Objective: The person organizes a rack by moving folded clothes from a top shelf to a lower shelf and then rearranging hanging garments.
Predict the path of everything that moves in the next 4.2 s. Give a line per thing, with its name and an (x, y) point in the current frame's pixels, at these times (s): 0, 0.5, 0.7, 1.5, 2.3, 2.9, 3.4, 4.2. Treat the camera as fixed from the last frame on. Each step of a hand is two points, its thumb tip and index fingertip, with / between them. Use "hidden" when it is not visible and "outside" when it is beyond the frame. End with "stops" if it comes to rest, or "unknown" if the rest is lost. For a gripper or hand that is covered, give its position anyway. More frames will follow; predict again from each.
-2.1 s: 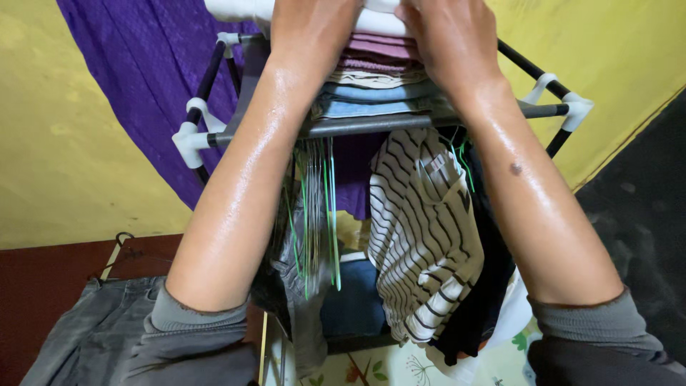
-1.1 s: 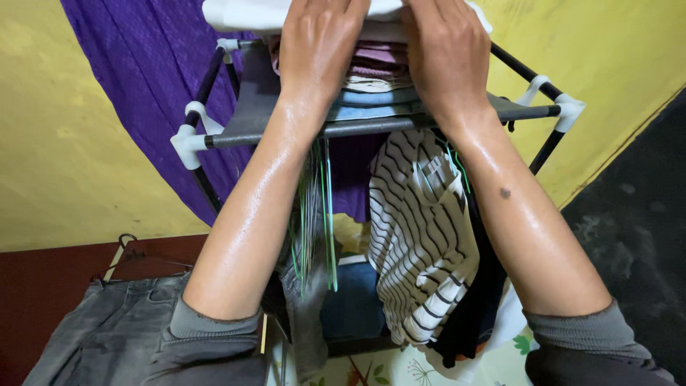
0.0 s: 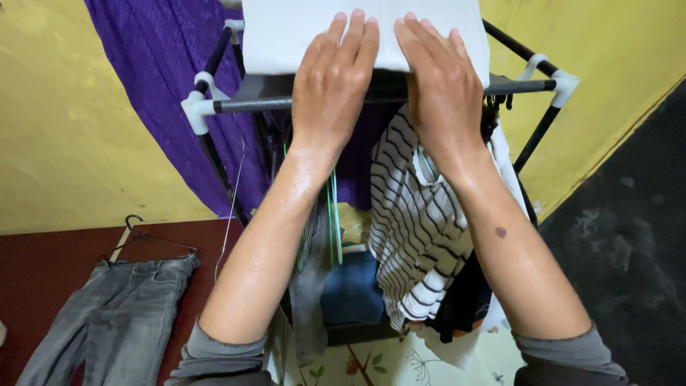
folded off-white garment: (364, 30) (378, 76) (381, 103) (395, 151) (405, 203) (387, 278) (366, 315) (358, 305)
left hand: (357, 54)/(366, 19) (371, 109)/(382, 68) (379, 145)/(391, 103) (362, 226)/(326, 192) (368, 255)/(351, 234) (353, 296)/(344, 278) (335, 332)/(330, 318) (340, 312)/(336, 304)
right hand: (421, 65)/(399, 22) (448, 142)/(398, 127) (454, 131)/(390, 109) (425, 177)/(388, 155) (416, 249)/(409, 232) (400, 290)/(392, 270) (379, 326)/(371, 310) (368, 309)/(359, 300)

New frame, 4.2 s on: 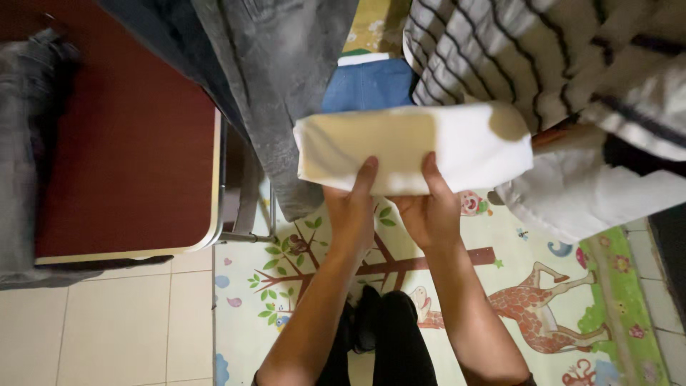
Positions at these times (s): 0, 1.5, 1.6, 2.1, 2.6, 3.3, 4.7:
folded off-white garment: (411, 148) (374, 80) (370, 88) (369, 121) (375, 129) (363, 122) (360, 131)
left hand: (370, 161)/(359, 145) (348, 102)/(335, 88) (346, 116)/(333, 103) (347, 157)/(339, 146) (353, 169)/(338, 160) (366, 171)/(362, 165) (356, 150)/(345, 127)
right hand: (434, 157)/(410, 138) (389, 96)/(377, 90) (385, 110)/(373, 106) (398, 131)/(381, 122) (402, 159)/(395, 154) (368, 135)/(371, 111) (385, 149)/(394, 123)

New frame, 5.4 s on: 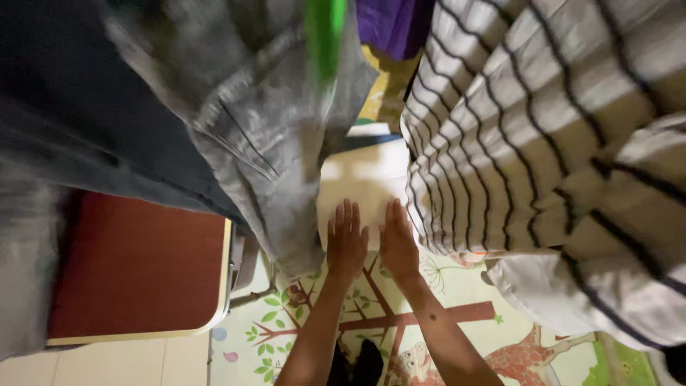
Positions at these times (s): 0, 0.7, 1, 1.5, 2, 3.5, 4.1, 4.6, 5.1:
left hand: (368, 229)/(355, 204) (413, 253)/(379, 194) (487, 284)/(416, 175) unknown
right hand: (383, 226)/(392, 203) (456, 236)/(469, 188) (576, 249)/(570, 160) unknown

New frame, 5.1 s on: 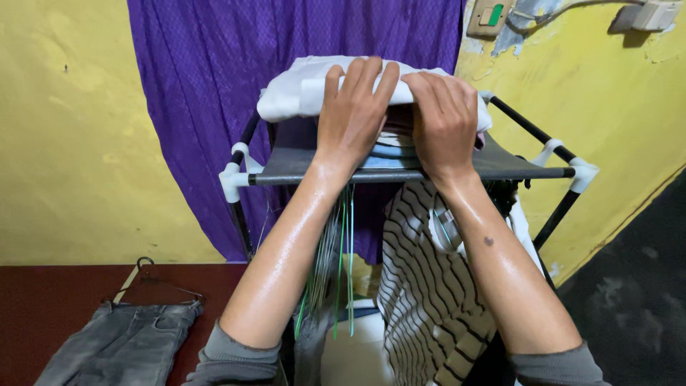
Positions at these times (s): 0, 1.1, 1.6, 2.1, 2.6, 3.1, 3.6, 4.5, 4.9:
folded white trousers: (370, 86) (391, 111) (406, 134) (410, 169) (429, 235) (448, 336) (437, 366) outside outside
left hand: (380, 104)/(390, 68) (405, 131)/(412, 103) (419, 170)/(429, 142) (436, 229)/(447, 200) (487, 299)/(477, 250) outside/(483, 341) outside/(464, 383) outside outside
right hand: (414, 94)/(408, 77) (468, 96)/(406, 86) (493, 140)/(447, 117) (498, 203)/(457, 171) (516, 287)/(474, 242) (499, 371)/(471, 316) outside/(458, 361) outside outside

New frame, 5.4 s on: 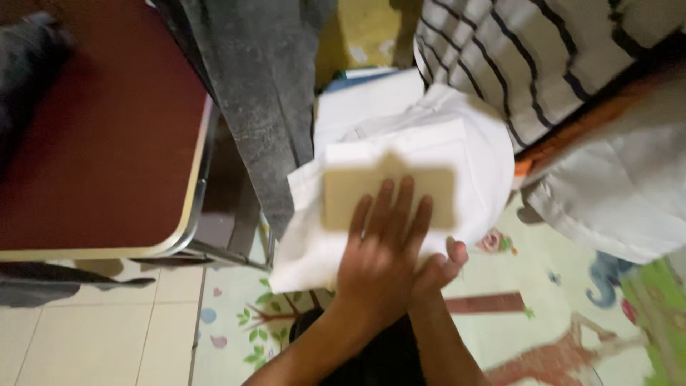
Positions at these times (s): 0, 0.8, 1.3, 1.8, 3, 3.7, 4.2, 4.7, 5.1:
folded white trousers: (397, 188) (386, 193) (388, 188) (389, 170) (371, 116) (371, 117) (369, 128) (360, 135) (382, 118)
left hand: (442, 254)/(423, 198) (355, 151)/(362, 147) (366, 183)/(346, 138) (360, 159)/(337, 131) (351, 103)/(334, 74) (371, 118)/(368, 95) (371, 129)/(369, 105) (366, 142)/(360, 117) (371, 154)/(362, 119)
right hand: (458, 244)/(427, 203) (448, 208)/(418, 180) (445, 176)/(427, 155) (428, 138)/(433, 112) (400, 86)/(407, 55) (395, 112)/(404, 95) (395, 122)/(405, 104) (376, 138)/(382, 119) (387, 151)/(399, 121)

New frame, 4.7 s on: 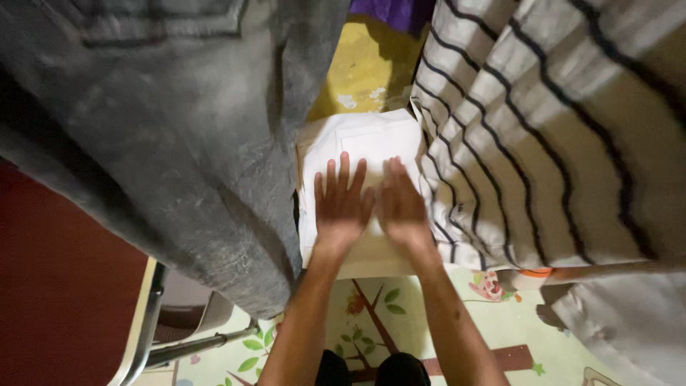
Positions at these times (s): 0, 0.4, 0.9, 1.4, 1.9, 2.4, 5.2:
folded white trousers: (364, 188) (399, 174) stops
left hand: (371, 191)/(361, 163) (382, 216)/(369, 172) (630, 345)/(544, 123) unknown
right hand: (383, 188)/(389, 165) (406, 213)/(419, 174) outside unknown

